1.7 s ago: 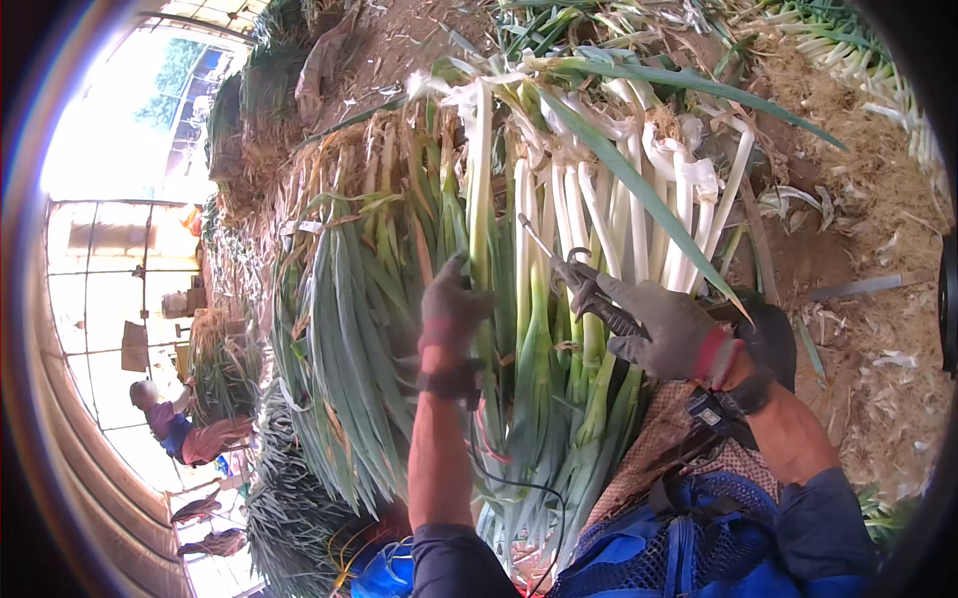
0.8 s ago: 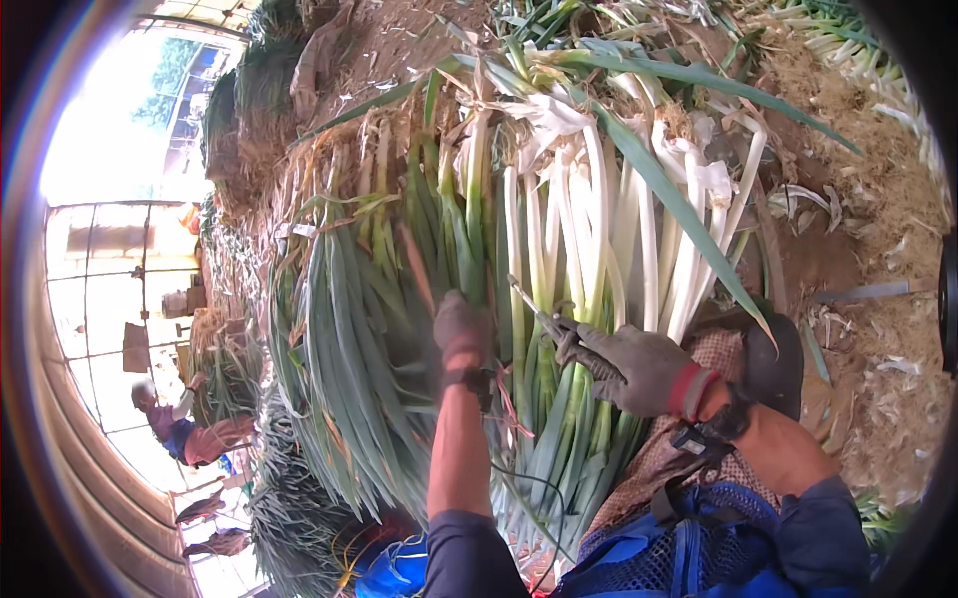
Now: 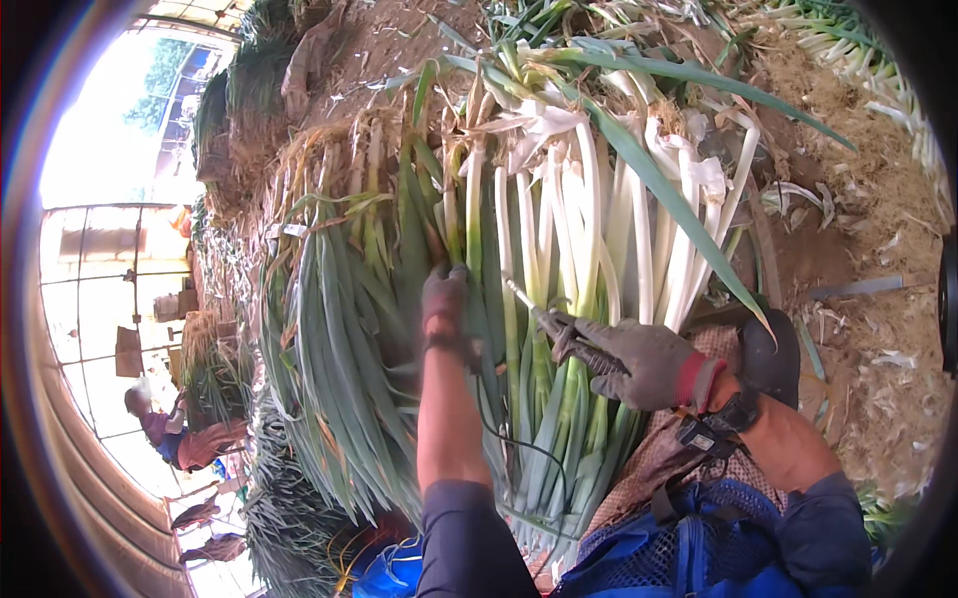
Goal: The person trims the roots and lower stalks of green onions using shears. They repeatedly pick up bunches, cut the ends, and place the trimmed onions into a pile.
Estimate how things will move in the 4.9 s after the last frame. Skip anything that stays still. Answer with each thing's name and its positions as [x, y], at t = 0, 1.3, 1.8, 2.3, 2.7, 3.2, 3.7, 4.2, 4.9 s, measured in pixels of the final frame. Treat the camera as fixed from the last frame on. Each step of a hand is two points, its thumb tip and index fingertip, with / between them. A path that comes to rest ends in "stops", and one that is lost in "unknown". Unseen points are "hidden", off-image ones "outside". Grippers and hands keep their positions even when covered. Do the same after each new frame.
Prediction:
dark pistol-grip tool with metal tip: [573, 339] [522, 319] [508, 266] [500, 258] [555, 298] [598, 307] [542, 352] [509, 333] [499, 237]
single green onion: [454, 257] [497, 360] [512, 362] [512, 366] [430, 320] [562, 296] [558, 291] [558, 291] hidden
left hand: [462, 265]/[454, 264] [507, 365]/[505, 364] [529, 371]/[526, 367] [532, 378]/[527, 371] [452, 326]/[443, 326] [548, 310]/[547, 295] [471, 309]/[474, 309] [465, 301]/[471, 309] [462, 301]/[459, 319]
right hand: [598, 385]/[577, 320] [546, 353]/[522, 303] [534, 302]/[528, 274] [516, 292]/[512, 254] [585, 342]/[566, 286] [619, 360]/[610, 287] [575, 381]/[555, 334] [538, 362]/[532, 322] [516, 278]/[517, 243]

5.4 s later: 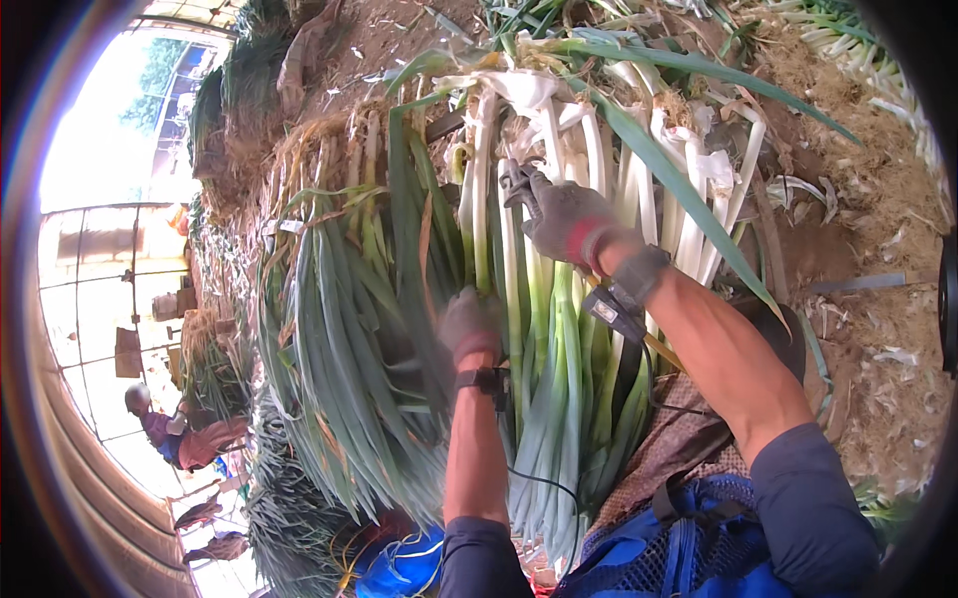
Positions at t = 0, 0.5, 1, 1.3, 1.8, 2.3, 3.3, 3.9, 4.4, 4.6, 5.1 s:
dark pistol-grip tool with metal tip: [516, 187] [515, 196] [516, 209] [527, 220] [554, 280] [559, 256] [541, 212] [601, 250] [574, 321] [585, 300] [604, 303]
single green onion: [472, 292] [486, 303] [478, 295] [517, 315] [448, 296] hidden hidden hidden hidden hidden hidden
single green onion: hidden hidden hidden hidden [494, 328] [493, 309] [515, 331] [558, 330] [543, 338] stops
left hand: [491, 294]/[476, 295] [499, 334]/[480, 327] [491, 337]/[475, 332] [524, 352]/[508, 342] [429, 331]/[431, 322] [509, 325]/[498, 324] [533, 357]/[507, 359] [556, 321]/[545, 318] [510, 292]/[511, 300] [478, 274]/[485, 276] [521, 270]/[529, 267]
right hand: [530, 218]/[535, 186] [538, 229]/[537, 202] [528, 229]/[526, 206] [542, 253]/[543, 207] [595, 317]/[574, 251] [592, 301]/[586, 236] [551, 249]/[548, 204] [620, 304]/[611, 231] [600, 362]/[586, 290] [603, 350]/[593, 273] [623, 355]/[615, 279]

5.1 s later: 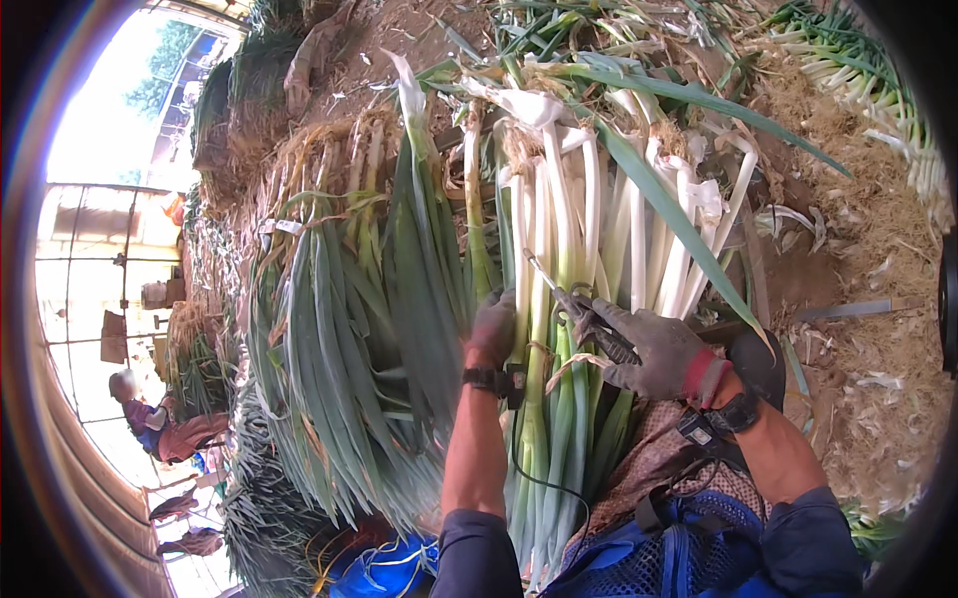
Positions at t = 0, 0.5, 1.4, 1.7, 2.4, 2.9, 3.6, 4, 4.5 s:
dark pistol-grip tool with metal tip: [591, 321] [588, 315] [566, 331] [558, 311] [510, 354] [504, 240] [516, 217] [510, 292] [604, 318]
single green onion: [479, 257] [479, 257] [479, 257] [484, 247] [468, 316] [470, 321] [476, 314] [465, 320] [495, 304]
left hand: [512, 287]/[519, 284] [507, 282]/[511, 279] [481, 269]/[467, 259] [493, 269]/[472, 256] [498, 331]/[476, 326] [499, 324]/[477, 320] [500, 328]/[485, 319] [487, 347]/[475, 325] [532, 285]/[509, 261]
right hand: [607, 372]/[603, 299] [600, 362]/[596, 290] [591, 380]/[581, 312] [586, 359]/[577, 293] [555, 387]/[543, 348] [519, 276]/[525, 240] [521, 254]/[527, 212] [536, 337]/[534, 291] [607, 372]/[606, 288]

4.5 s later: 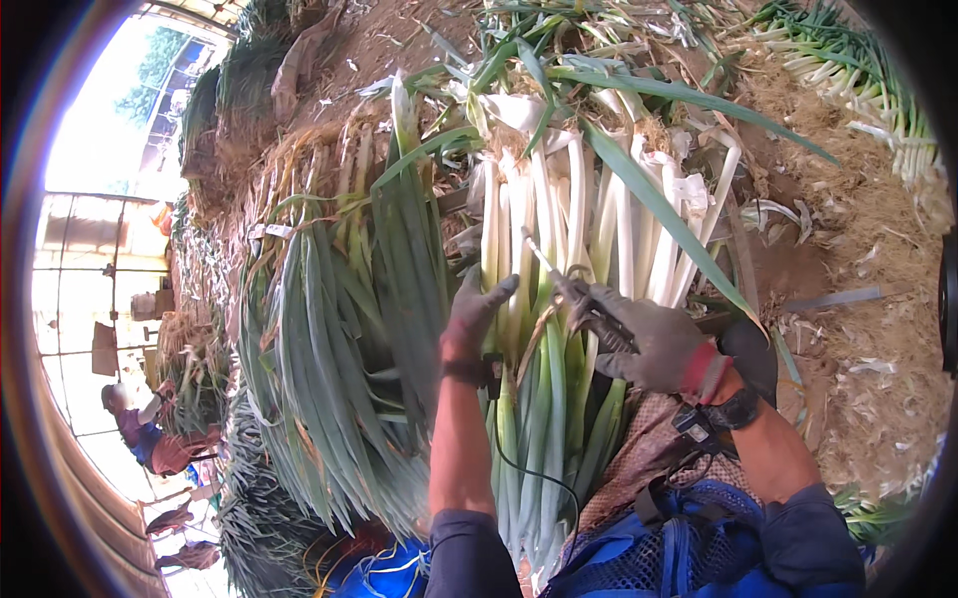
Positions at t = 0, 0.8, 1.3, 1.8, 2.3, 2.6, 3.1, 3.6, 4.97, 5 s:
dark pistol-grip tool with metal tip: [594, 311] [783, 328] hidden hidden hidden hidden hidden hidden hidden hidden
bunch of peeled green onions: [512, 299] [510, 275] [472, 315] [448, 340] [466, 426] [443, 482] [435, 497] [464, 465] [552, 395] [561, 392]
loose onion leaf with white skin: hidden hidden hidden hidden hidden [446, 252] [486, 379] [868, 182] [849, 349] [852, 308]
left hand: [521, 283]/[498, 260] [521, 266]/[509, 244] [490, 318]/[475, 290] [453, 329]/[445, 300] [512, 371]/[385, 293] [455, 441]/[419, 389] [475, 511]/[428, 448] [499, 471]/[476, 411] [584, 412]/[559, 331] [590, 410]/[564, 330]
right hand: [599, 364]/[595, 281] [789, 351]/[802, 308] [535, 250]/[563, 219] [502, 379]/[501, 338] [471, 474]/[468, 403] [513, 552]/[488, 476] [478, 451]/[389, 355] [866, 55]/[855, 54] [869, 333]/[872, 316] [872, 278]/[874, 256]

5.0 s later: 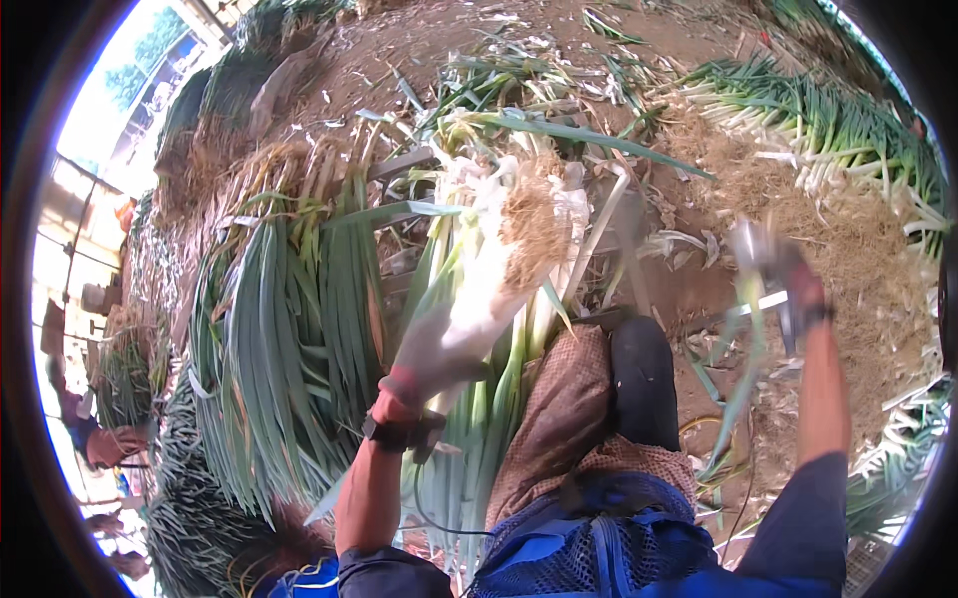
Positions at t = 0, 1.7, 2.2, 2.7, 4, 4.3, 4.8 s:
bunch of peeled green onions: [457, 347] [489, 357] [488, 390] [475, 392] [673, 145] [730, 33] [860, 504]
left hand: [482, 367]/[462, 300] [522, 370]/[499, 327] [524, 398]/[518, 337] [467, 422]/[452, 353] [351, 307]/[349, 312] [355, 337]/[338, 315] [665, 325]/[785, 189]
right hand: [764, 268]/[767, 251] [648, 279]/[638, 219] [540, 332]/[532, 327] [549, 298]/[546, 297] unknown

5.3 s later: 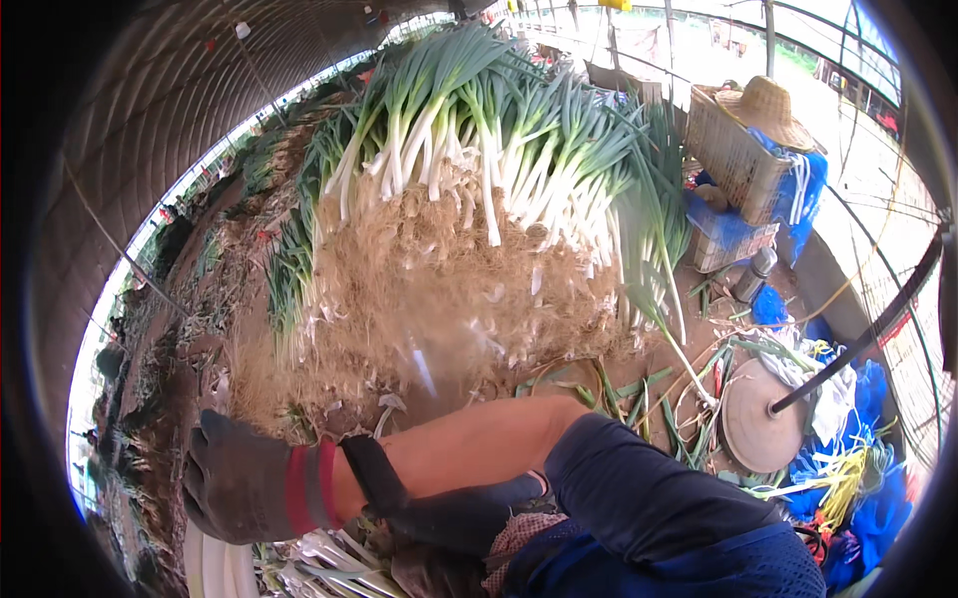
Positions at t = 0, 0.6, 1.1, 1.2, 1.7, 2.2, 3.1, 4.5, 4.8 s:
bunch of peeled green onions: [222, 576] [468, 23] [565, 142] [566, 139] [556, 148] hidden hidden hidden hidden
left hand: [388, 513]/[356, 488] [392, 173]/[327, 121] [340, 429]/[337, 420] [340, 454]/[337, 448] [348, 534]/[341, 523] outside [386, 588]/[371, 591] outside outside
right hand: [217, 497]/[204, 473] [473, 101]/[490, 103] [545, 180]/[554, 187] [543, 174]/[555, 184] [541, 196]/[560, 190] [432, 422]/[435, 412] [372, 573]/[377, 563] [339, 595]/[343, 595] outside

